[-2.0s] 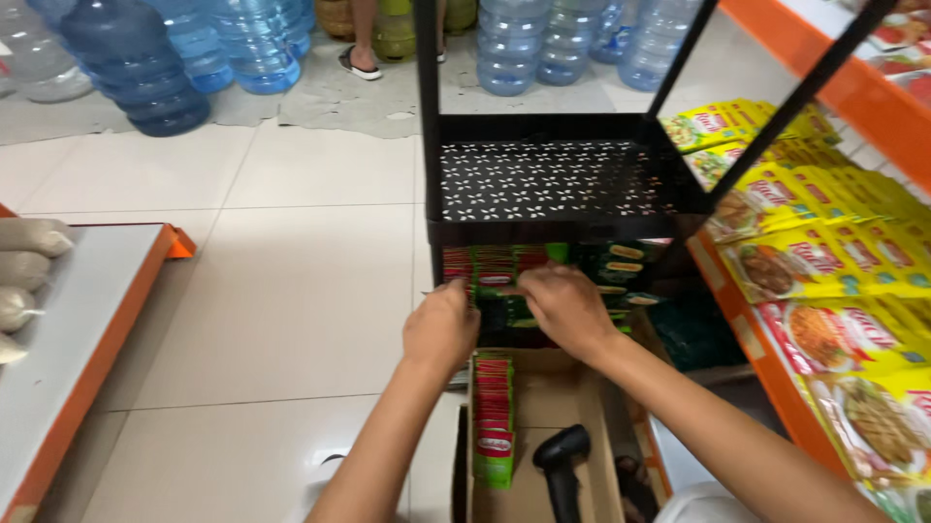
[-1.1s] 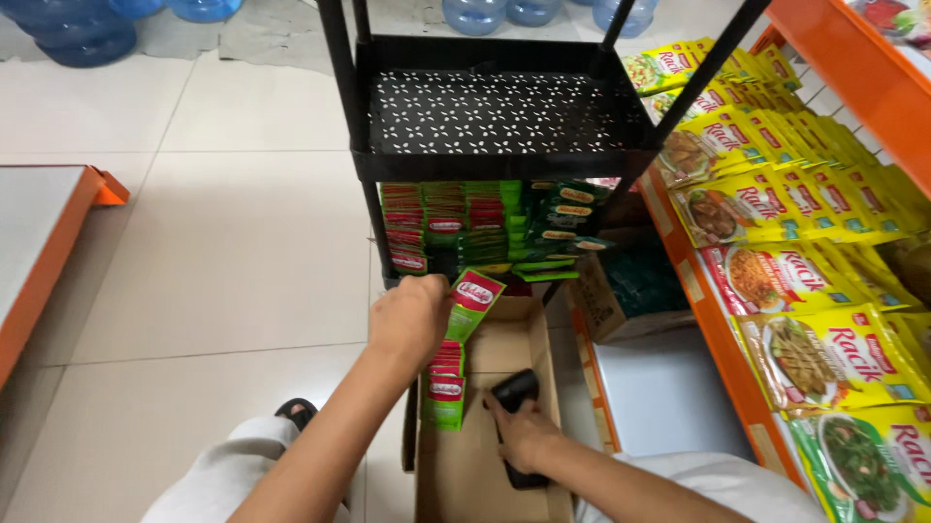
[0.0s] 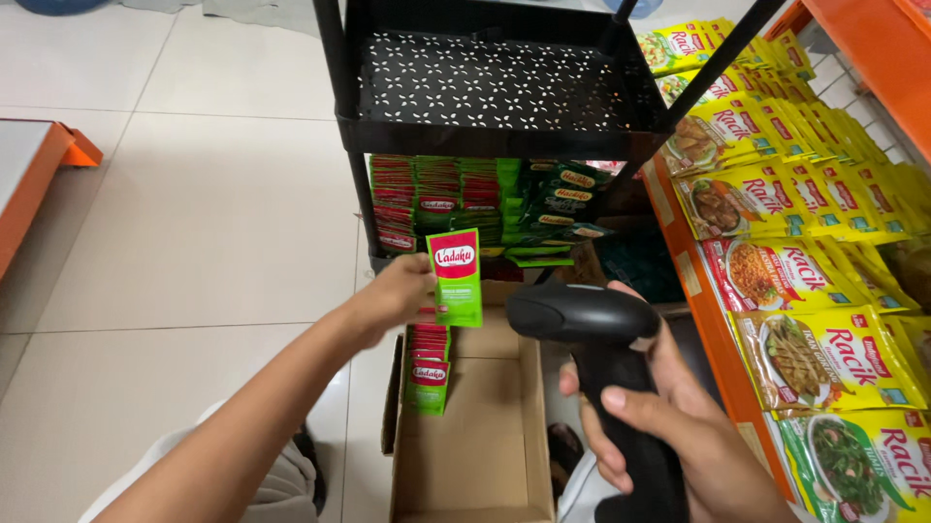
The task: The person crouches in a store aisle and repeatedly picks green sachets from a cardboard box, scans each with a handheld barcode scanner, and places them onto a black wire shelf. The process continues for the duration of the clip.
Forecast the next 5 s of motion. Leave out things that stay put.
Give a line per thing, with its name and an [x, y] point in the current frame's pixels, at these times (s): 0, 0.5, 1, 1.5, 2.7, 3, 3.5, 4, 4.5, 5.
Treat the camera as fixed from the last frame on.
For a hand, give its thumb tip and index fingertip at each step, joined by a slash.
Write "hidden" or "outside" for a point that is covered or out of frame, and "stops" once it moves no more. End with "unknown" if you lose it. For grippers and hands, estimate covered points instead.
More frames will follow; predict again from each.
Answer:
black handheld barcode scanner: [611, 370] [597, 362] [601, 365] [583, 368] [501, 341] [497, 340] [435, 356] stops
green and red Ladaku sachet: [455, 278] [432, 231] [474, 270] [466, 268] [500, 332] [464, 328] [462, 346] [434, 410] hidden hidden
left hand: [436, 277]/[454, 280] [466, 226]/[440, 255] [445, 225]/[516, 260] [438, 221]/[511, 256] [493, 325]/[488, 319] [450, 318]/[441, 311] [447, 335]/[437, 320] [443, 375]/[452, 351] [447, 369]/[455, 341] [455, 353]/[453, 339]
right hand: [611, 399]/[608, 286] [594, 390]/[582, 326] [590, 406]/[605, 300] [585, 405]/[601, 302] [469, 362]/[489, 347] [483, 370]/[496, 329] [474, 362]/[476, 351] [450, 409]/[451, 407] [447, 416]/[446, 404] [479, 336]/[470, 333]

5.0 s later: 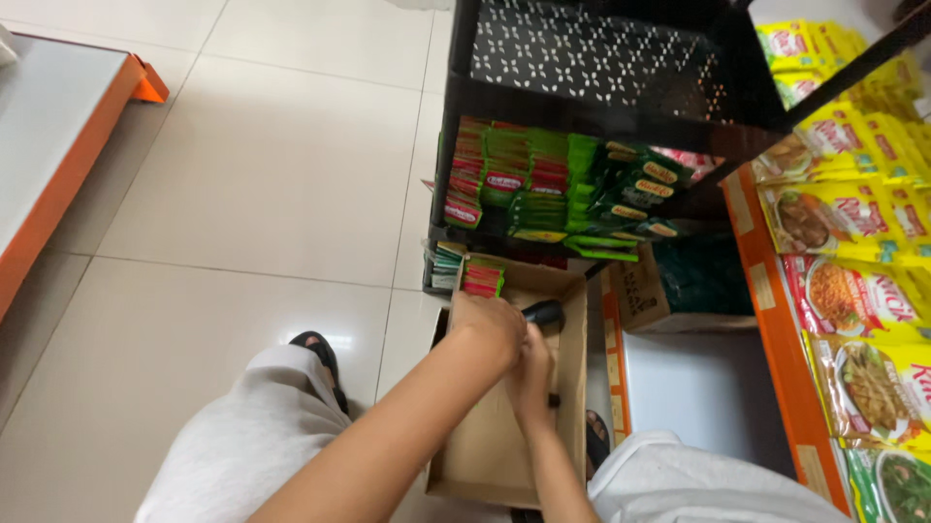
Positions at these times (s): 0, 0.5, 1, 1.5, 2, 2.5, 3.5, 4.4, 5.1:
black handheld barcode scanner: [544, 317] [544, 317] [544, 317] [544, 317] [538, 347] [541, 346] [600, 389] [600, 386] [572, 395]
green and red Ladaku sachet: hidden hidden hidden [519, 311] [508, 308] [503, 298] [500, 282] [491, 289] [478, 293]
left hand: [510, 338]/[506, 324] [505, 296]/[506, 302] [507, 306]/[501, 290] [505, 278]/[515, 273] [483, 286]/[494, 275] [474, 274]/[486, 266] [483, 258]/[499, 259] [472, 266]/[490, 247] [464, 260]/[489, 240]
right hand: [526, 325]/[517, 320] [518, 186]/[519, 170] [521, 194]/[518, 189] [544, 309]/[549, 298] [529, 388]/[554, 350] [524, 402]/[543, 361] [553, 437]/[549, 360] [554, 442]/[548, 368] [548, 466]/[548, 446]

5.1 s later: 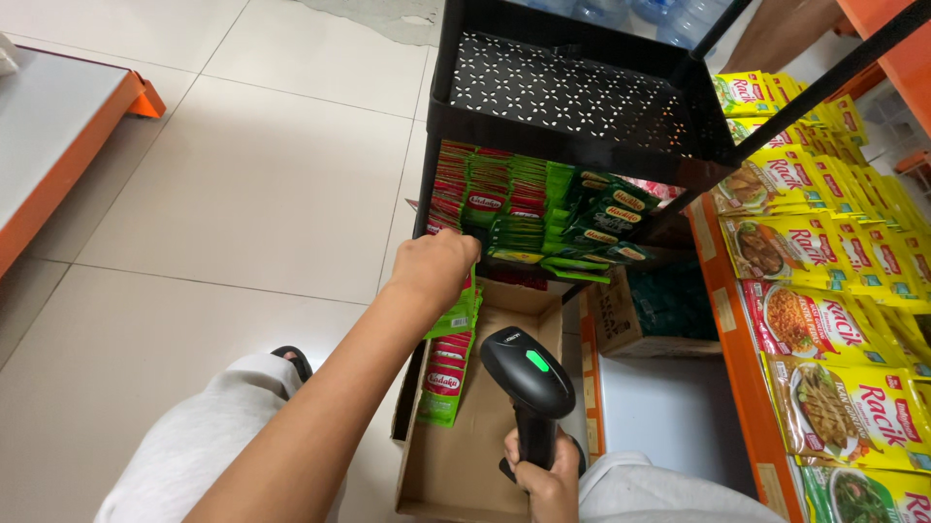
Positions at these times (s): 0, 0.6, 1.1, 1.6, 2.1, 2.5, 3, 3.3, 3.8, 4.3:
black handheld barcode scanner: [532, 395] [520, 397] [514, 395] [562, 393] [519, 365] [500, 340] [505, 359] stops
green and red Ladaku sachet: [457, 309] [456, 303] [458, 303] [476, 310] [458, 322] [462, 321] [480, 338] [490, 347] [450, 399] [449, 403]
left hand: [444, 276]/[469, 259] [443, 273]/[469, 257] [437, 274]/[462, 259] [482, 269]/[470, 262] [467, 284]/[469, 272] [460, 286]/[473, 282] [467, 300]/[472, 297] [479, 310]/[467, 301] [483, 316]/[476, 311] [486, 317]/[482, 313]
right hand: [519, 480]/[519, 460] [506, 473]/[508, 459] [501, 471]/[503, 456] [547, 440]/[543, 384] [502, 409]/[525, 370] [492, 390]/[516, 347] [461, 355]/[483, 332] [490, 356]/[490, 348] [452, 410]/[454, 402] [455, 420]/[467, 394]

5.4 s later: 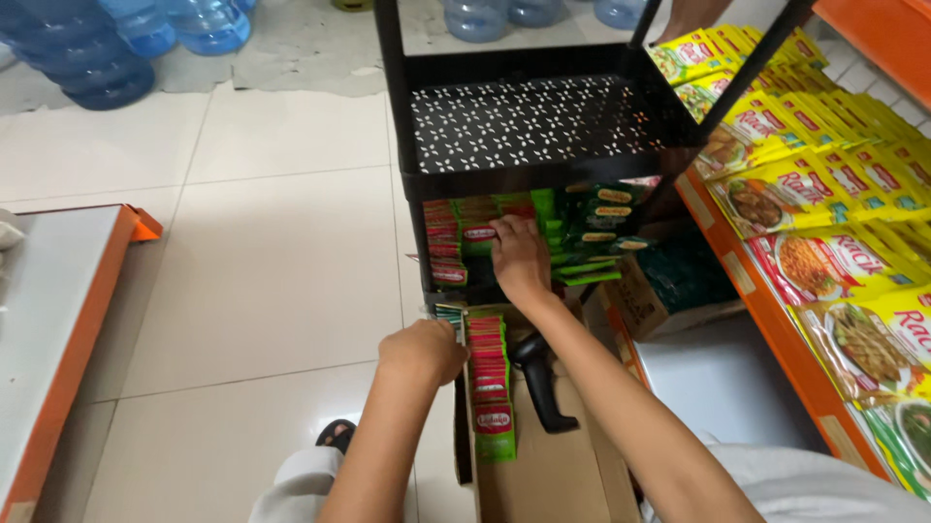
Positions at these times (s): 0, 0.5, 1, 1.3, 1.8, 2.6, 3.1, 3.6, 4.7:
black handheld barcode scanner: [537, 378] [537, 378] [537, 378] [533, 362] [563, 407] [551, 434] [568, 429] [584, 428] [581, 433]
green and red Ladaku sachet: hidden hidden [493, 324] [468, 303] [485, 307] [495, 311] [480, 271] [499, 298] [519, 312]
left hand: [457, 346]/[439, 338] [439, 351]/[428, 337] [463, 319]/[469, 319] [448, 308]/[445, 287] [457, 305]/[454, 302] [472, 307]/[463, 302] [510, 259]/[438, 280] [507, 305]/[494, 302] [526, 319]/[518, 319]
right hand: [495, 237]/[493, 223] [503, 216]/[500, 213] [551, 328]/[548, 316] [527, 409]/[553, 362] [540, 456]/[539, 424] [532, 484]/[527, 449] [545, 471]/[539, 430] [559, 473]/[557, 428] [558, 476]/[557, 437]

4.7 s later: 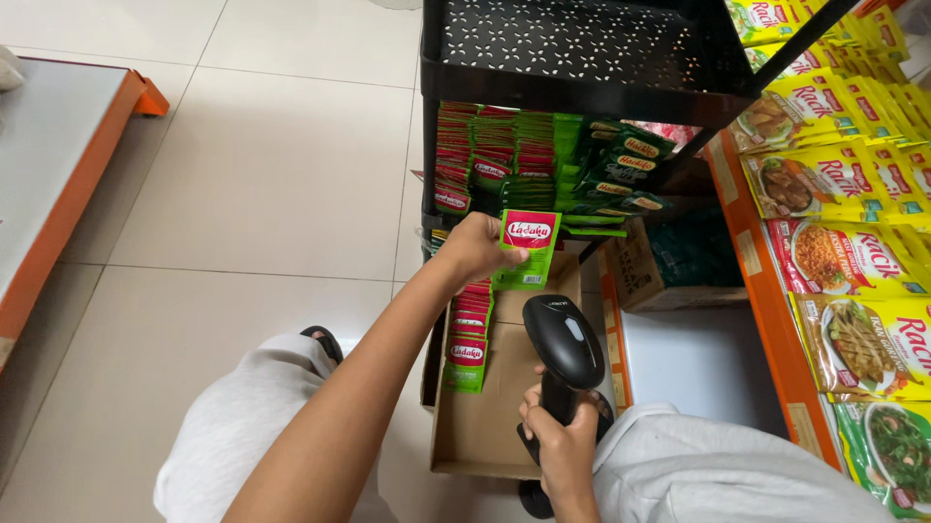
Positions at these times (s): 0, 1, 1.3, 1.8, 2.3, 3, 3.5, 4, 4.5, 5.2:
black handheld barcode scanner: [563, 366] [527, 351] [524, 357] [532, 359] stops
green and red Ladaku sachet: [525, 248] [516, 239] [521, 262] [548, 345] [488, 374] [485, 364] [482, 356] stops
left hand: [530, 256]/[522, 256] [513, 240]/[507, 235] [508, 268]/[507, 261] [562, 345]/[543, 342] [505, 333]/[504, 328] [489, 368]/[484, 367] [475, 359]/[486, 371] [467, 360]/[481, 367] [464, 366]/[486, 375] [467, 367]/[481, 360]
right hand: [529, 408]/[536, 374] [517, 395]/[544, 351] [525, 384]/[548, 356] [555, 354]/[546, 337] [482, 371]/[489, 365] [486, 397]/[511, 342] [514, 341]/[493, 352] [511, 337]/[499, 335] [482, 364]/[512, 320] [486, 321]/[513, 296]

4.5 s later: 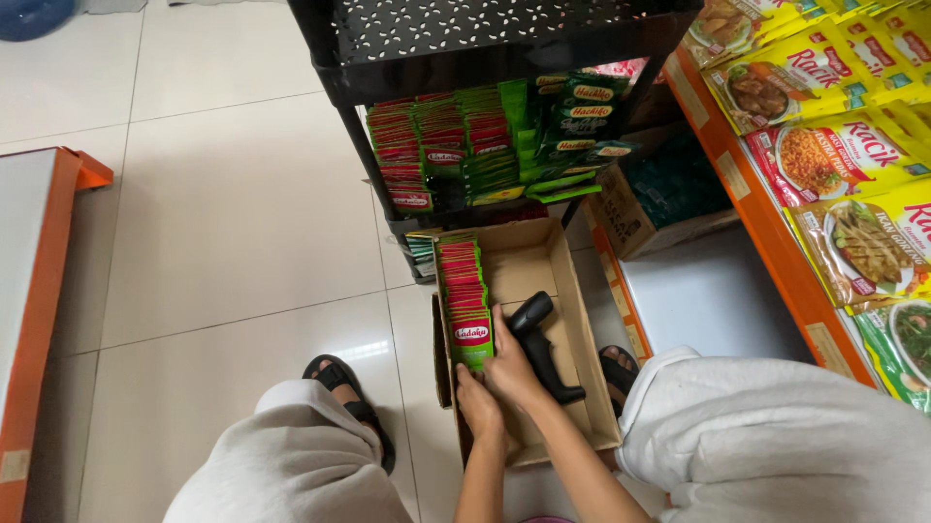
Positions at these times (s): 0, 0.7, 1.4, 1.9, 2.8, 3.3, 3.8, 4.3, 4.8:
left hand: [460, 367]/[486, 368] [463, 366]/[478, 353] [463, 369]/[472, 367] [470, 359]/[460, 361] [534, 261]/[536, 243] [467, 216]/[468, 195] [385, 156]/[384, 144] [424, 146]/[423, 132] [454, 165]/[445, 133]
right hand: [478, 359]/[499, 305] [469, 316]/[494, 281] [473, 304]/[499, 275] [499, 294]/[517, 262] [544, 276]/[543, 238] [516, 234]/[501, 206] [462, 159]/[461, 143] [453, 159]/[455, 161] [529, 165]/[530, 152]

